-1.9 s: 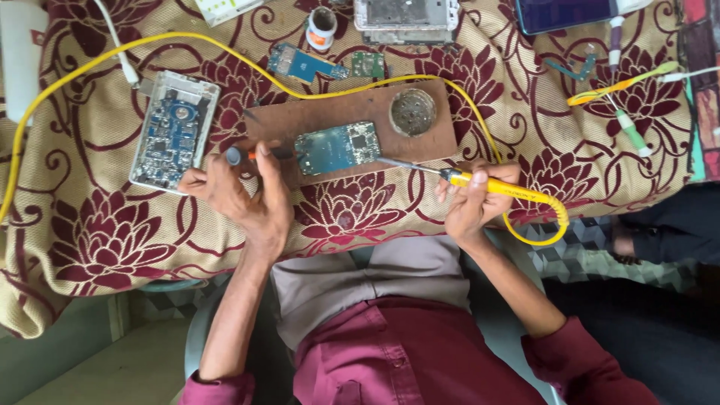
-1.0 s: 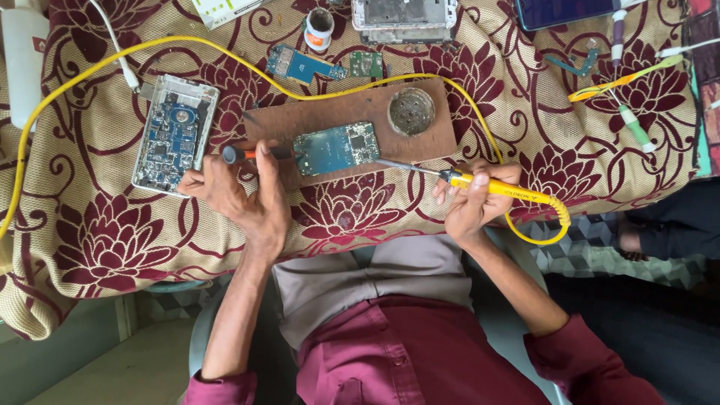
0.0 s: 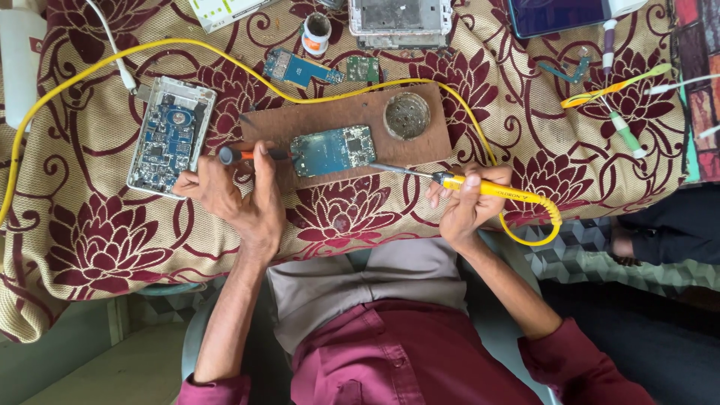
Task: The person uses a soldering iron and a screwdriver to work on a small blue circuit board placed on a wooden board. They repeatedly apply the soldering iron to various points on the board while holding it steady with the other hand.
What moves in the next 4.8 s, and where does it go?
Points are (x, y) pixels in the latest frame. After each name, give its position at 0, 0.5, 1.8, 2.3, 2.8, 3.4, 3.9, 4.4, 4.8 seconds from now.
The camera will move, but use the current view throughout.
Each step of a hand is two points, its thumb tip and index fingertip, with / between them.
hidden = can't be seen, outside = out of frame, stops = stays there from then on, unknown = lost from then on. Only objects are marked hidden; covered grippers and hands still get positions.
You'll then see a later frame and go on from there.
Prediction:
left hand: (261, 145)/(245, 153) (263, 147)/(249, 161) (264, 146)/(246, 164) (268, 145)/(248, 168) (269, 146)/(249, 170) (268, 144)/(249, 163) stops
right hand: (471, 178)/(473, 180) (469, 170)/(470, 174) (472, 171)/(472, 173) (469, 167)/(467, 172) (469, 172)/(470, 174) (469, 168)/(469, 172) (468, 171)/(466, 169) (465, 171)/(461, 170) (461, 172)/(458, 169)

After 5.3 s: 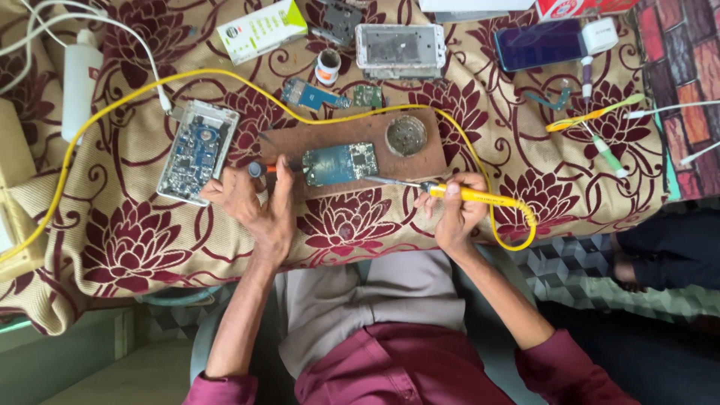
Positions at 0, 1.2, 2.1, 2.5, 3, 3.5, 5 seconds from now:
yellow soldering iron: (446, 191) (448, 195) (445, 189) (449, 187) (443, 181) (446, 187) (438, 177)
left hand: (284, 162)/(265, 172) (268, 162)/(267, 161) (274, 165)/(283, 164) (274, 165)/(268, 164) (286, 166)/(280, 173) (282, 164)/(275, 168) (282, 167)/(277, 159)
right hand: (452, 185)/(452, 183) (459, 192)/(459, 191) (455, 180)/(456, 185) (458, 179)/(459, 183) (448, 174)/(451, 180) (458, 180)/(449, 178) (442, 167)/(436, 180)

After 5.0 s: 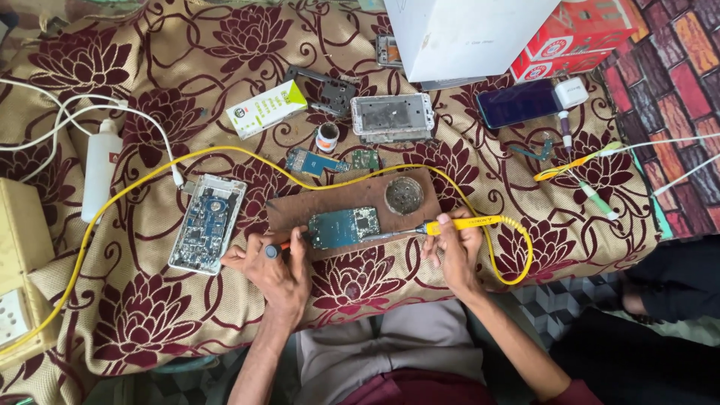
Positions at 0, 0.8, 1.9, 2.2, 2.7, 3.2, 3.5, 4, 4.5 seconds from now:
orange and black screwdriver: (286, 244) (294, 252) (298, 257) (300, 259) (298, 248) (293, 245) (299, 250) (305, 255) (303, 256)
left hand: (295, 230)/(292, 224) (306, 233)/(292, 249) (313, 233)/(301, 249) (312, 232)/(301, 251) (314, 233)/(302, 240) (306, 231)/(297, 233) (314, 231)/(304, 242) (323, 232)/(307, 247) (319, 234)/(305, 249)
right hand: (443, 218)/(438, 230) (461, 215)/(454, 223) (449, 227)/(444, 232) (447, 227)/(444, 232) (447, 225)/(443, 227) stops

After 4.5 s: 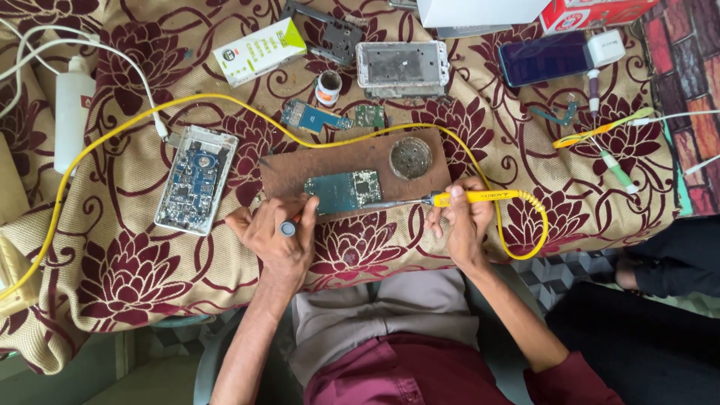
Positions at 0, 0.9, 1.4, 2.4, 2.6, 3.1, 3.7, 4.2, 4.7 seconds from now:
yellow soldering iron: (447, 199) (452, 200) (449, 205) (434, 231) (433, 224) (445, 204) (438, 211) (413, 228) (412, 231)
orange and black screwdriver: (297, 219) (288, 211) (291, 215) (294, 220) (292, 221) (294, 222) (279, 208) stops
left hand: (315, 196)/(299, 212) (306, 189)/(284, 203) (308, 189)/(295, 209) (304, 191)/(294, 211) (304, 194)/(291, 210) (307, 193)/(284, 222) (292, 189)/(283, 195) (296, 190)/(288, 204) (299, 191)/(291, 198)
right hand: (458, 188)/(451, 195) (465, 191)/(457, 194) (458, 198)/(454, 201) (429, 220)/(442, 230) (432, 214)/(445, 227) (454, 193)/(454, 206) (457, 199)/(443, 205) (419, 226)/(419, 223) (419, 229)/(420, 226)

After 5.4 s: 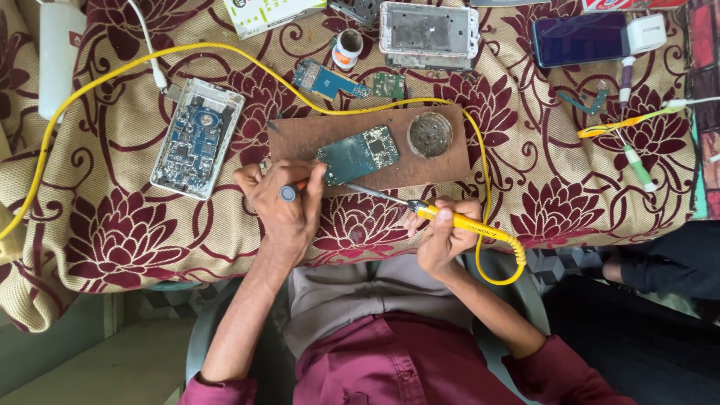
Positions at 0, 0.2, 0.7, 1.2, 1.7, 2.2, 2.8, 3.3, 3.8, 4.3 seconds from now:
yellow soldering iron: (433, 214) (430, 214) (425, 219) (423, 225) (431, 222) (437, 217) (434, 218) (431, 218) (427, 217) (486, 188)
orange and black screwdriver: (302, 185) (302, 186) (302, 183) (297, 176) (280, 170) (267, 151) (266, 151) (268, 150) (261, 151) (260, 151)
left hand: (321, 164)/(310, 170) (323, 162)/(310, 174) (322, 164)/(310, 171) (317, 165)/(306, 169) (304, 161)/(292, 161) (274, 151)/(284, 145) (270, 156)/(280, 149) (271, 150)/(270, 129) (266, 154)/(272, 142) (268, 149)/(277, 147)
right hand: (442, 214)/(441, 212) (437, 216)/(438, 211) (426, 221)/(433, 216) (426, 226)/(433, 219) (434, 230)/(439, 212) (439, 228)/(444, 210) (426, 230)/(434, 210) (421, 225)/(431, 204) (422, 227)/(429, 208) (498, 193)/(495, 178)

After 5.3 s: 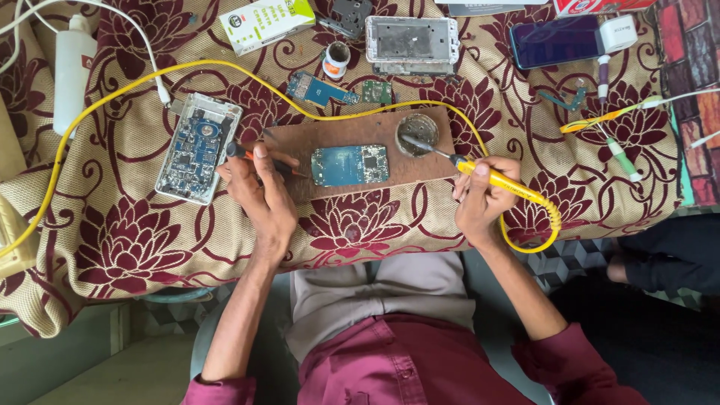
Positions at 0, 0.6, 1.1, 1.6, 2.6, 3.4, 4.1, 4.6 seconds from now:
yellow soldering iron: (475, 170) (484, 153) (481, 138) (481, 133) (442, 190) (429, 204) stops
orange and black screwdriver: (257, 158) (257, 158) (256, 160) (253, 159) (254, 160) (283, 162) stops
left hand: (260, 149)/(270, 151) (262, 151)/(268, 147) (262, 153)/(267, 141) (256, 156)/(267, 147) (259, 159)/(271, 154) (288, 162)/(299, 152) (285, 160)/(294, 159) (285, 163)/(296, 153)
right hand: (480, 167)/(480, 165) (495, 145)/(489, 151) (496, 120)/(490, 136) (497, 115)/(489, 131) (458, 185)/(442, 183) (439, 209)/(432, 195) stops

